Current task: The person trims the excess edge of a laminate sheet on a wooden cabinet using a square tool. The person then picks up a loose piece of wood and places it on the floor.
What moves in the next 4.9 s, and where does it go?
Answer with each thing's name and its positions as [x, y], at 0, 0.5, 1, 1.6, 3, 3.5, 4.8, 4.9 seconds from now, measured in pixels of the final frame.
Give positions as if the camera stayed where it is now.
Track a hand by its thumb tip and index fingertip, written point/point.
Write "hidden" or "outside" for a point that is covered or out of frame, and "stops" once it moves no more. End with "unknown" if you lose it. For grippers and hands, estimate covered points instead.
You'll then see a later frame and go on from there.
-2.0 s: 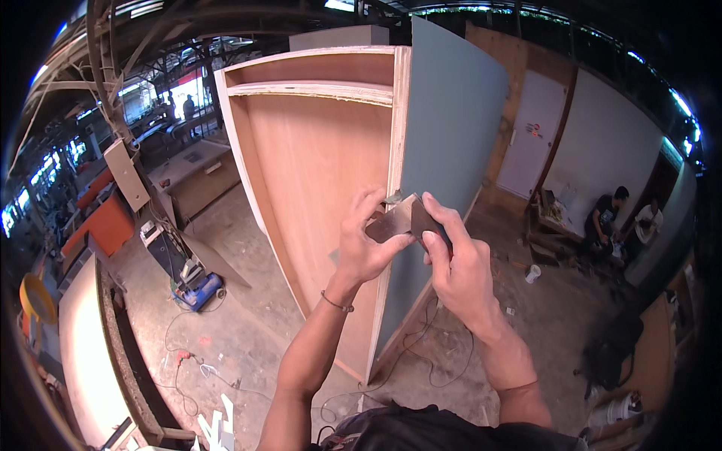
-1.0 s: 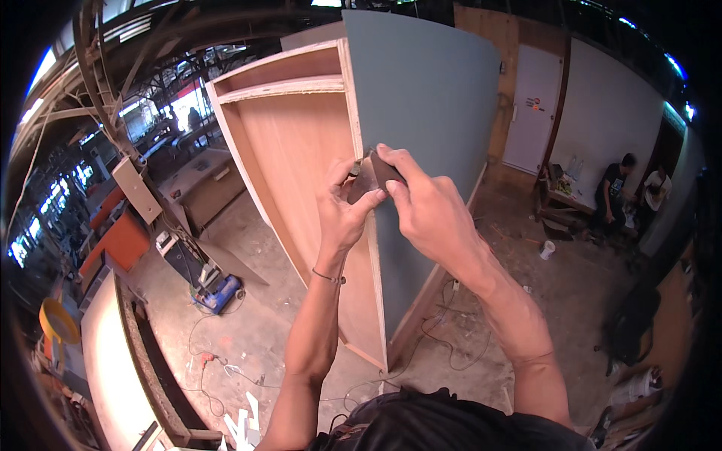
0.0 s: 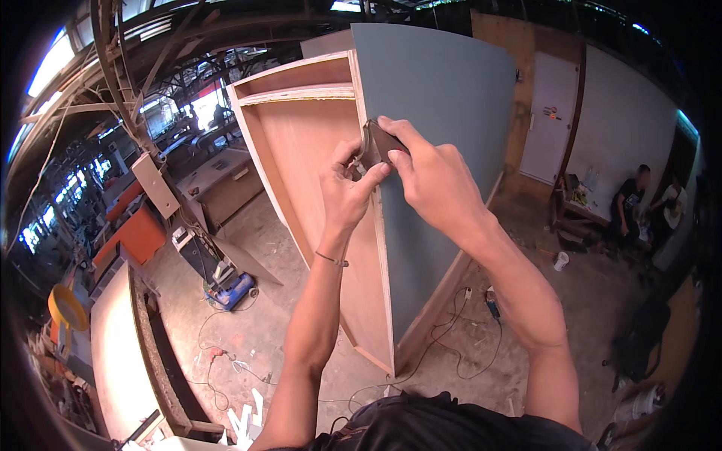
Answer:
metal try square with red and black handle: [376, 144] [377, 134] [393, 132] [372, 102] [371, 77] [433, 209] [491, 365] [493, 356]
left hand: [392, 170]/[373, 141] [388, 153]/[376, 129] [404, 151]/[381, 126] [385, 124]/[372, 113] [387, 104]/[362, 92] [356, 44]/[347, 40] [314, 268]/[284, 252] [351, 252]/[323, 227]
right hand: [399, 156]/[390, 125] [399, 146]/[393, 117] [416, 144]/[411, 115] [399, 107]/[390, 83] [395, 79]/[391, 58] [487, 199]/[480, 178] [488, 390]/[488, 395] [489, 387]/[489, 390]

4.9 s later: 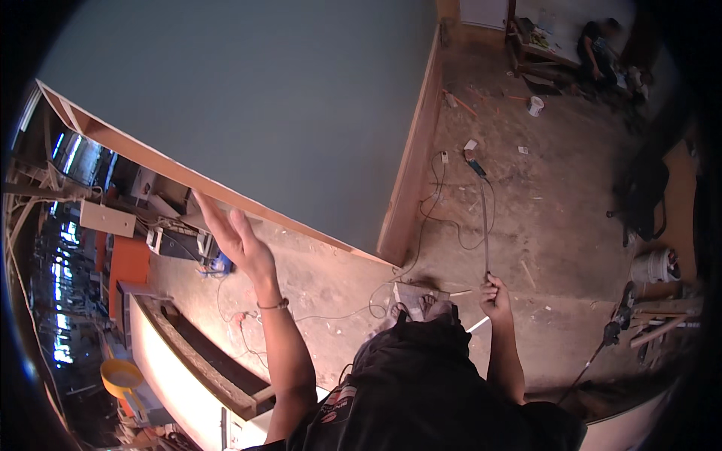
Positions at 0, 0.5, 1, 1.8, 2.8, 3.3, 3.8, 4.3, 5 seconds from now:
left hand: [238, 208]/[199, 196] [250, 170]/[184, 175] unknown
right hand: [492, 275]/[492, 278] [475, 261]/[473, 260] outside unknown

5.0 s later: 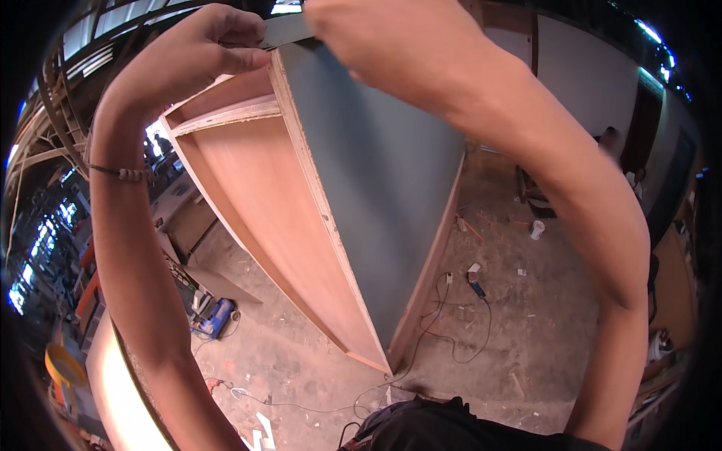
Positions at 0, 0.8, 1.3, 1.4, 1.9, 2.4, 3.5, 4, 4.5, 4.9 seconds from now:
metal try square with red and black handle: [288, 43] [260, 47] [328, 30] [324, 32] [341, 31] [348, 31] [370, 28] [370, 28] [379, 30] [383, 30]
long grey-green laminate strip: [289, 28] [320, 22] [334, 21] [335, 20] [343, 21] [343, 21] [358, 21] stops
left hand: [267, 55]/[266, 38] [277, 31]/[269, 28] [278, 29]/[275, 28] [281, 27]/[276, 25] [310, 77]/[288, 44] [309, 76]/[279, 48] [320, 30]/[302, 29] [336, 38]/[318, 35] [339, 27]/[324, 23] [346, 33]/[330, 27]
right hand: [344, 32]/[356, 32] [332, 43]/[316, 38] [424, 19]/[425, 26] [425, 25]/[425, 31] [407, 18]/[410, 22] [381, 22]/[383, 24] [421, 25]/[421, 29] [417, 25]/[402, 21] [418, 24]/[416, 26] [425, 31]/[417, 28]

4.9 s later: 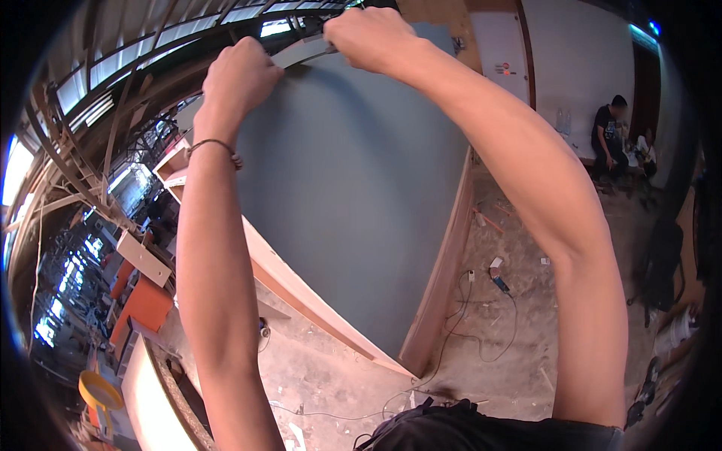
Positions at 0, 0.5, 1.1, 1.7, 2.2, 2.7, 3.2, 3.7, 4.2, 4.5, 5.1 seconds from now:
metal try square with red and black handle: [314, 56] [330, 53] [342, 47] [343, 46] [470, 46] [462, 107] [344, 66] [277, 34] [305, 1] [218, 96] [197, 120]
long grey-green laminate strip: [285, 56] [302, 50] [318, 45] [315, 48] [279, 61] [241, 81] [263, 72] [243, 78] [220, 91] stops
left hand: [275, 72]/[263, 70] [288, 65]/[287, 59] [303, 64]/[308, 53] [299, 67]/[301, 45] [257, 84]/[252, 47] [299, 73]/[312, 60] [250, 86]/[249, 80] [228, 99]/[252, 92] [195, 141]/[199, 112] [129, 135]/[136, 113] [126, 147]/[149, 143]
right hand: [356, 44]/[348, 43] [368, 41]/[362, 40] [374, 37]/[371, 37] [378, 31]/[371, 30] [478, 93]/[477, 87] [479, 149]/[475, 127] [385, 83]/[366, 61] [313, 36]/[296, 30] outside [288, 70]/[294, 66] [271, 91]/[266, 75]

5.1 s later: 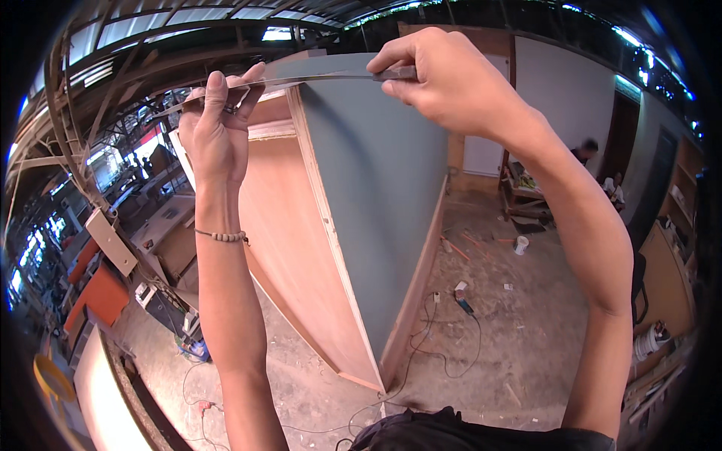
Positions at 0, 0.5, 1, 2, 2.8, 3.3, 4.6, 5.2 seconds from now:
metal try square with red and black handle: [316, 77] [319, 75] [325, 77] [311, 79] [320, 75] [315, 71] [329, 69] [396, 50]
left hand: [213, 75]/[237, 81] [273, 73]/[256, 50] [275, 89]/[277, 80] [288, 69]/[269, 87] [280, 72]/[266, 91] [278, 80]/[272, 92] [279, 75]/[259, 96] [298, 45]/[286, 28]
right hand: [398, 80]/[387, 67] [392, 67]/[389, 63] [390, 73]/[387, 70] [367, 67]/[369, 66] [391, 65]/[391, 66] [391, 62]/[390, 64] [384, 61]/[380, 60] [447, 70]/[441, 61]

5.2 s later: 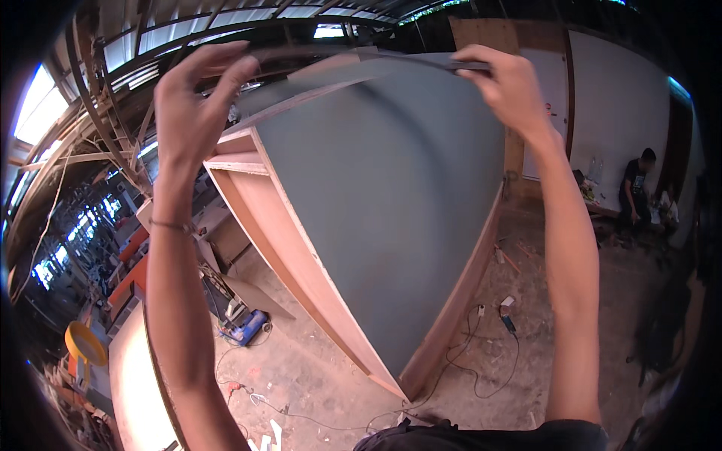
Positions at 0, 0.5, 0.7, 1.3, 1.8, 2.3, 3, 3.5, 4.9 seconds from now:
metal try square with red and black handle: [389, 55] [545, 275] [552, 272] [394, 119] [278, 106] [260, 113] [540, 376] [534, 410] [304, 98]
long grey-green laminate strip: [310, 82] [305, 84] [293, 90] [273, 97] [322, 79] [344, 71] [341, 62] [130, 34] hidden
left hand: [261, 73]/[254, 52] [286, 117]/[284, 100] [273, 130]/[269, 114] [259, 112]/[266, 44] [281, 79]/[301, 90] [308, 77]/[310, 77] [284, 66]/[275, 62] [149, 96]/[137, 95] [295, 140]/[280, 117]
right hand: [467, 72]/[459, 61] [556, 300]/[550, 289] [560, 313]/[556, 296] [441, 214]/[454, 158] [313, 98]/[331, 76] [289, 105]/[295, 79] [547, 391]/[543, 389] [539, 423]/[532, 418] [313, 101]/[334, 86]

